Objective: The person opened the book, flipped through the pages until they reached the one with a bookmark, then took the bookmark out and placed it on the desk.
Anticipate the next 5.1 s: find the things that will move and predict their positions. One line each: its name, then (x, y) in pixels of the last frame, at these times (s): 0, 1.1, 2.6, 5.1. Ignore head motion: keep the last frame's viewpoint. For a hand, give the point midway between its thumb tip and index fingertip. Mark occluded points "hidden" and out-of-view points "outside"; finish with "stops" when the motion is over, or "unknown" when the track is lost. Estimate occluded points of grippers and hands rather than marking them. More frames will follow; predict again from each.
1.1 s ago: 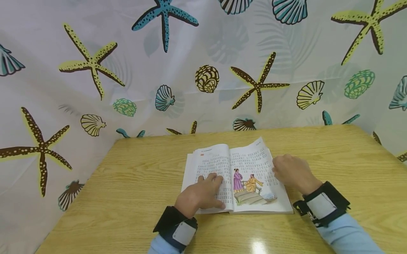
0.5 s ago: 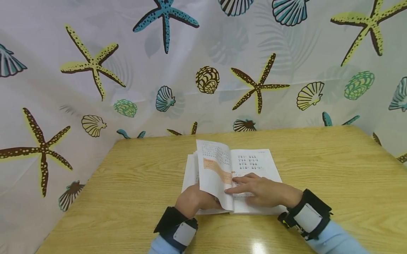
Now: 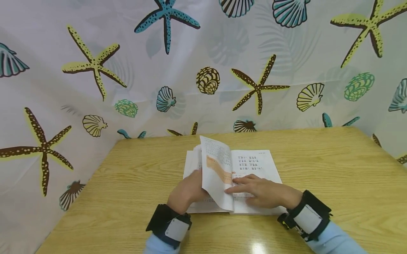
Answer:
left hand: (218, 175) (229, 189) (229, 190) (225, 168)
right hand: (235, 192) (239, 191) (271, 170) (237, 190)

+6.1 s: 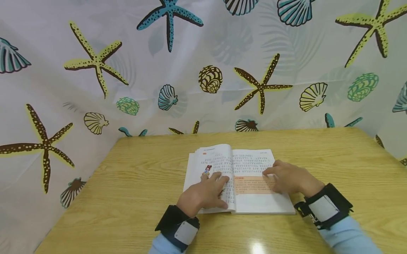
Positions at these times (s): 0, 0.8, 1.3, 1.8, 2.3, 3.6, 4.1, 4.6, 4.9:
right hand: (265, 181) (276, 180) (277, 175) (275, 168) (252, 167) (236, 192) (251, 185) (267, 180) (272, 179)

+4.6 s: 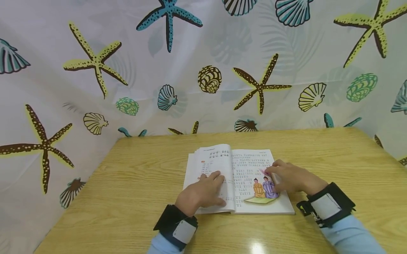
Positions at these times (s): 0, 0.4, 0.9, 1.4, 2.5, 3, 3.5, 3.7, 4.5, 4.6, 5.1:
left hand: (225, 188) (225, 188) (225, 188) (225, 188) (218, 174) (222, 180) (223, 188) stops
right hand: (267, 180) (271, 179) (273, 175) (273, 167) (235, 190) (234, 190) unknown

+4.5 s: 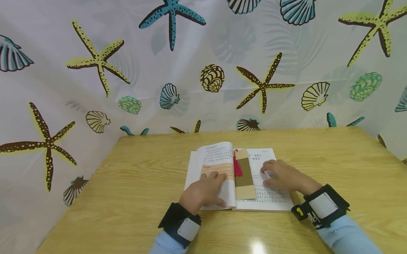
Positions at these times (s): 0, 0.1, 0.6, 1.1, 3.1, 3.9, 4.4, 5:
brown bookmark with red tassel: (244, 174) (244, 174) (243, 174) (255, 173) (316, 180) (314, 172) stops
left hand: (226, 188) (226, 188) (225, 188) (226, 188) (226, 187) (226, 187) (226, 187) (211, 171)
right hand: (259, 176) (258, 174) (247, 179) (262, 177) (292, 170) (265, 182) stops

